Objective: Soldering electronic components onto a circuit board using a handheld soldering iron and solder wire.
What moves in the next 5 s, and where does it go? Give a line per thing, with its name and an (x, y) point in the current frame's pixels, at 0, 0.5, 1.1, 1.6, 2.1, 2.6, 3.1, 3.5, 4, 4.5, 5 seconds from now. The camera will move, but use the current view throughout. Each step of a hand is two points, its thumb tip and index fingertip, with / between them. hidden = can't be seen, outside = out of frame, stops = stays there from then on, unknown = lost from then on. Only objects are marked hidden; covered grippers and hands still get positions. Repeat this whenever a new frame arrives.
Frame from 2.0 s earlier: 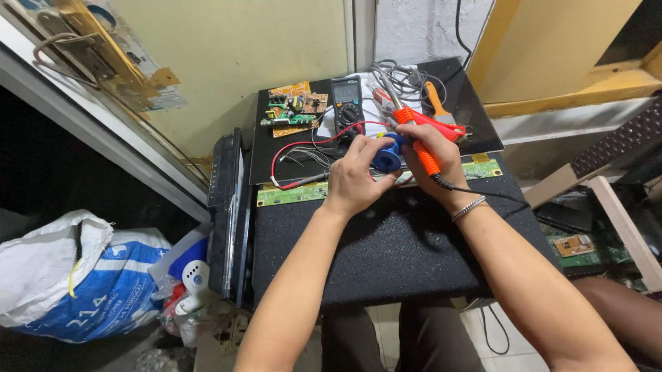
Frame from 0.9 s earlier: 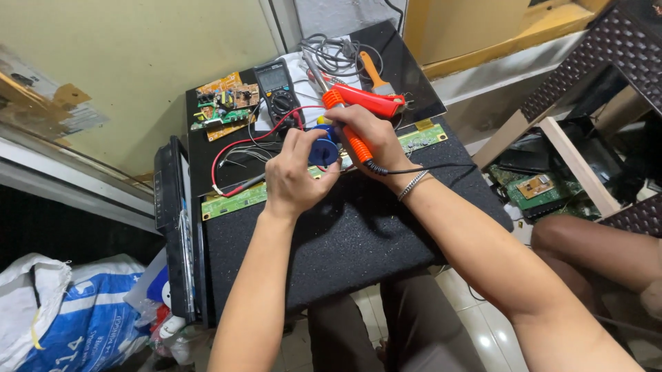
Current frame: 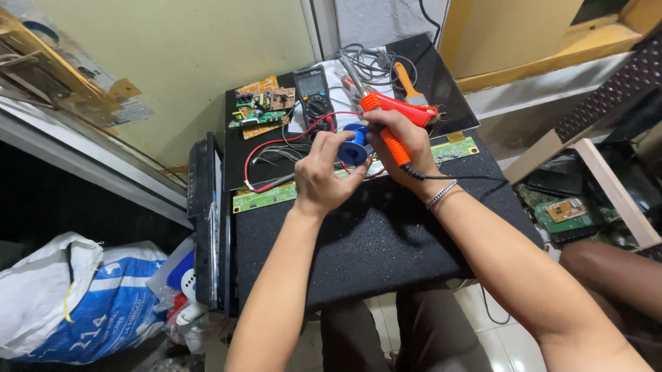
orange soldering iron: (372, 106) (373, 107) (369, 107) (373, 105) (385, 98) (470, 64) (525, 75) (511, 77) (513, 76) (510, 77) (504, 73)
blue solder wire spool: (354, 149) (353, 150) (352, 149) (359, 149) (346, 162) (333, 157) (340, 162) (336, 157) (332, 158) (320, 153) (275, 146)
left hand: (366, 162)/(354, 135) (365, 161)/(355, 138) (366, 159)/(353, 137) (372, 169)/(363, 136) (360, 158)/(345, 148) (335, 146)/(331, 142) (346, 151)/(338, 150) (346, 151)/(329, 148) (332, 153)/(328, 149) (319, 143)/(311, 145) (254, 148)/(274, 144)
right hand: (368, 131)/(363, 112) (365, 131)/(361, 113) (363, 132)/(359, 116) (373, 118)/(361, 112) (386, 118)/(385, 110) (479, 67)/(476, 60) (533, 70)/(530, 70) (519, 73)/(515, 73) (518, 73)/(515, 73) (519, 72)/(516, 74) (506, 76)/(490, 86)

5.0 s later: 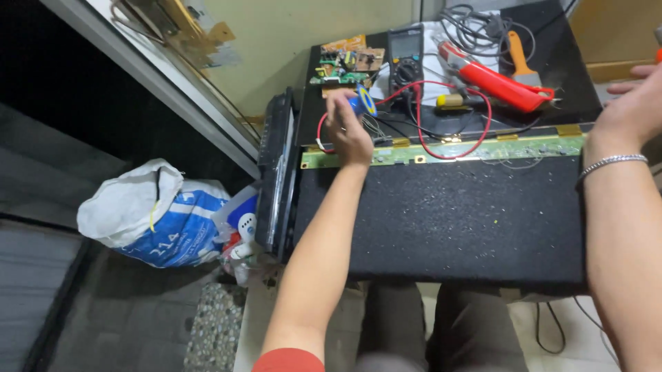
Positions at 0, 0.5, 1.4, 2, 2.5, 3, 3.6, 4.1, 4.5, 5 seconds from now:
orange soldering iron: (659, 56) outside outside outside outside (656, 56) (607, 41) (472, 120) (460, 125) (455, 127)
blue solder wire spool: (358, 102) (369, 106) (393, 111) (385, 109) (394, 118) (391, 114) (334, 158) (346, 164) stops
left hand: (338, 101)/(356, 101) (356, 101)/(371, 101) (382, 98)/(389, 108) (372, 95)/(381, 107) (389, 100)/(388, 113) (391, 99)/(386, 109) (353, 155)/(331, 153) (361, 166)/(343, 161) stops
right hand: (661, 60)/(631, 72) outside/(635, 73) outside outside outside outside (637, 37)/(635, 34) (488, 96)/(484, 111) (473, 102)/(472, 118) (467, 104)/(468, 120)

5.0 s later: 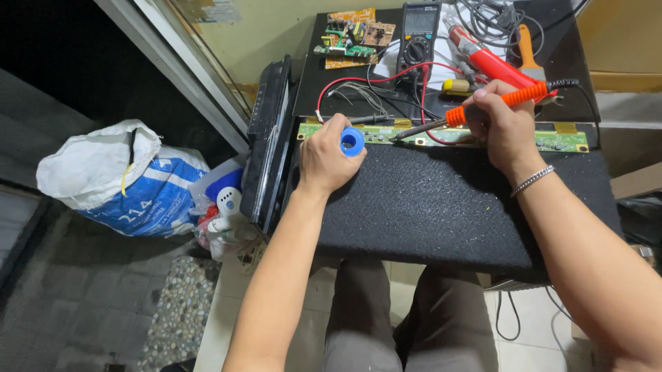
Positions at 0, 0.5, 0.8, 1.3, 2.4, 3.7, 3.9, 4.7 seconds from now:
right hand: (477, 92)/(475, 109) (471, 94)/(464, 105) (471, 94)/(463, 106) (471, 95)/(463, 106) (467, 99)/(461, 107) (469, 98)/(460, 106) (468, 99)/(461, 107) (468, 105)/(460, 109)

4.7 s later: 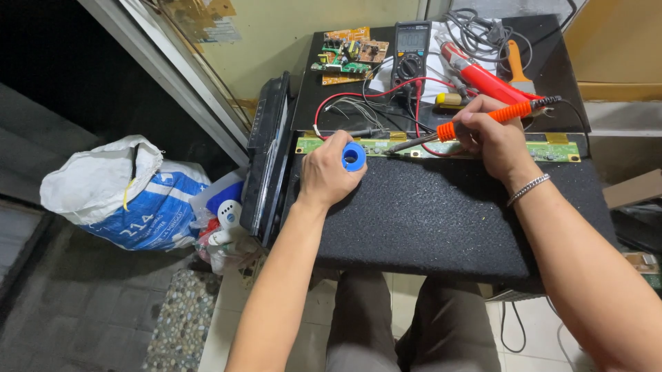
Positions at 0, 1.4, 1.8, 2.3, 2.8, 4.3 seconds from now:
right hand: (462, 117)/(455, 121) (470, 129)/(465, 124) stops

